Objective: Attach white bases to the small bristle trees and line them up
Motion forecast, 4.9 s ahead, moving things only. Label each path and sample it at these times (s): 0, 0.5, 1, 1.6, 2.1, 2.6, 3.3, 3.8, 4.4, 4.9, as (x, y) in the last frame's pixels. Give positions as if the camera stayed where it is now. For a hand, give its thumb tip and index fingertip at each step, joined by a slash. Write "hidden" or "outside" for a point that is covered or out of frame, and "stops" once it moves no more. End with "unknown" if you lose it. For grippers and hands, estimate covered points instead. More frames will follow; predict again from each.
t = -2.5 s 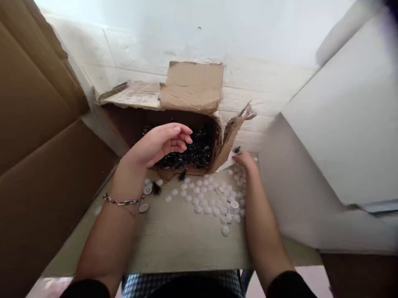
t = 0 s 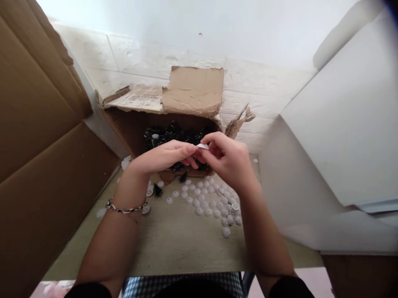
white round plastic base: (203, 147) (199, 148) (193, 145) (183, 141) (185, 143) (183, 145) (187, 139) (190, 141) (191, 142) (193, 142)
small dark bristle tree: (183, 178) (183, 178) (183, 178) (183, 178) (183, 178) (187, 169) (206, 141) stops
left hand: (199, 149)/(205, 160) (200, 149)/(201, 159) (198, 147)/(198, 156) (186, 142)/(189, 150) (187, 145)/(190, 151) (187, 148)/(189, 150) (191, 144)/(189, 141) (195, 148)/(192, 144) (196, 149)/(194, 145) (198, 149)/(195, 146)
right hand: (206, 151)/(203, 147) (200, 152)/(195, 148) (205, 148)/(202, 137) (189, 174)/(186, 174) (189, 173)/(186, 173) (198, 168)/(196, 171) (223, 141)/(219, 140) stops

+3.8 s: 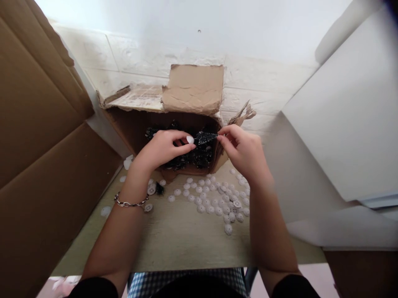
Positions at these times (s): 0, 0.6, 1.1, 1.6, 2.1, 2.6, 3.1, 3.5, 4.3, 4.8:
white round plastic base: (190, 139) (192, 140) (193, 140) (194, 141) (200, 146) (222, 135) hidden hidden (244, 153) (244, 153)
small dark bristle tree: (205, 138) (206, 139) (207, 139) (206, 137) (212, 142) (238, 139) (254, 140) (245, 149) stops
left hand: (195, 146)/(193, 142) (197, 147)/(194, 143) (198, 147)/(196, 144) (200, 147)/(196, 144) (205, 154)/(203, 146) (211, 155)/(210, 124) (201, 148)/(202, 141) (199, 148)/(199, 143) (199, 152)/(198, 147) (198, 156)/(195, 157)
right hand: (223, 138)/(219, 138) (224, 138)/(220, 138) (224, 139)/(219, 137) (225, 134)/(217, 129) (228, 132)/(221, 138) (248, 138)/(231, 123) (258, 136)/(253, 139) (249, 146)/(245, 146) (247, 160)/(247, 159) (231, 167)/(229, 168)

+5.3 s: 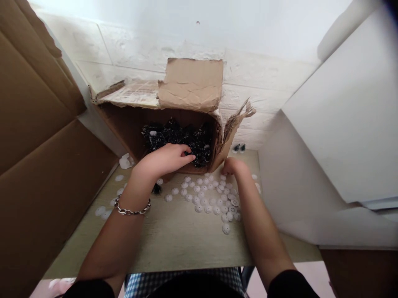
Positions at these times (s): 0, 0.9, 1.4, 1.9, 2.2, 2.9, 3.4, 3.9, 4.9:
left hand: (195, 156)/(192, 155) (194, 157)/(190, 156) (222, 198)/(223, 188) (238, 207)/(234, 187) (248, 230)/(247, 199) (245, 219)/(239, 206) (240, 212)/(237, 206) (238, 206)/(234, 203) (202, 131)/(215, 144)

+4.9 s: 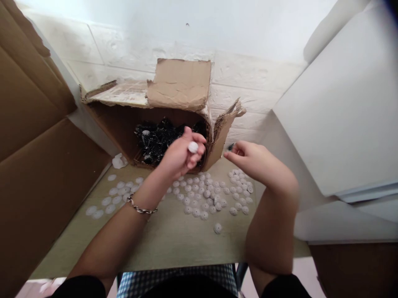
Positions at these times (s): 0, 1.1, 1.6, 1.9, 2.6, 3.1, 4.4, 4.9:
white round plastic base: (193, 147) (159, 131) (157, 131) (161, 133) (180, 143) (181, 144) (181, 147) (177, 140)
small dark bristle tree: hidden hidden hidden (182, 149) (187, 140) (190, 137) (189, 144) (184, 139)
left hand: (191, 130)/(204, 142) (145, 121)/(160, 114) (144, 121)/(160, 115) (147, 122)/(162, 115) (170, 132)/(186, 125) (170, 132)/(185, 126) (174, 134)/(186, 131) (169, 127)/(187, 123)
right hand: (228, 154)/(234, 161) (181, 174)/(179, 157) (179, 169)/(176, 153) (181, 153)/(181, 145) (197, 132)/(190, 133) (200, 132)/(194, 133) (197, 140)/(192, 139) (188, 140)/(181, 133)

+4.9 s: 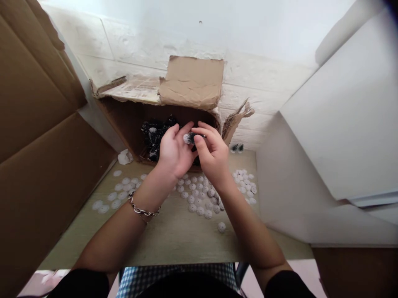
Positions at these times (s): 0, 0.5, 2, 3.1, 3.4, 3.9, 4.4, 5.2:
small dark bristle tree: (195, 137) (197, 139) (231, 152) (229, 151) (230, 149) stops
left hand: (179, 125)/(197, 121) (186, 124)/(206, 122) (196, 159)/(188, 167) (197, 161)/(192, 160) (194, 162)/(191, 165) (220, 200)/(221, 192) (222, 204)/(217, 197) (193, 153)/(186, 155)
right hand: (200, 138)/(192, 131) (199, 142)/(191, 129) (230, 150)/(232, 152) (231, 150)/(231, 148) (228, 151)/(229, 146) (227, 150)/(231, 142) (227, 150)/(227, 145) (221, 159)/(222, 169)

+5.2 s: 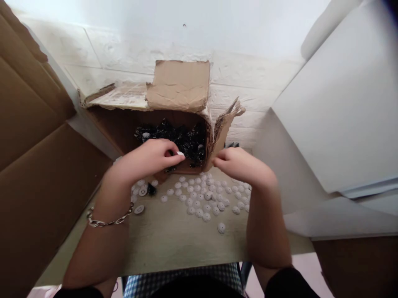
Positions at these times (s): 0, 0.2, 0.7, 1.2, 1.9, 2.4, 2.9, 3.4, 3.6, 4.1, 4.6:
white round plastic base: (180, 154) (164, 146) (165, 147) (170, 149) (179, 153) (182, 148) (180, 142) (182, 143) (182, 141) (184, 139) (186, 139)
small dark bristle tree: hidden hidden hidden hidden (189, 140) (192, 137) (193, 135) (194, 136) (192, 135) (197, 134) (199, 136)
small dark bristle tree: hidden hidden hidden hidden (190, 159) (201, 182) stops
left hand: (185, 157)/(180, 159) (169, 148)/(163, 150) (169, 151)/(164, 152) (173, 152)/(167, 154) (182, 156)/(180, 154) (186, 153)/(183, 149) (183, 146)/(182, 143) (185, 147)/(184, 142) (185, 146)/(183, 142) (188, 143)/(185, 138) (189, 145)/(188, 137)
right hand: (214, 160)/(216, 170) (184, 171)/(178, 173) (172, 173)/(170, 173) (183, 161)/(180, 158) (195, 139)/(193, 135) (202, 131)/(200, 128) (206, 130)/(204, 127) (205, 131)/(204, 127) (205, 131)/(204, 128) (208, 130)/(206, 125) (216, 127)/(205, 129)

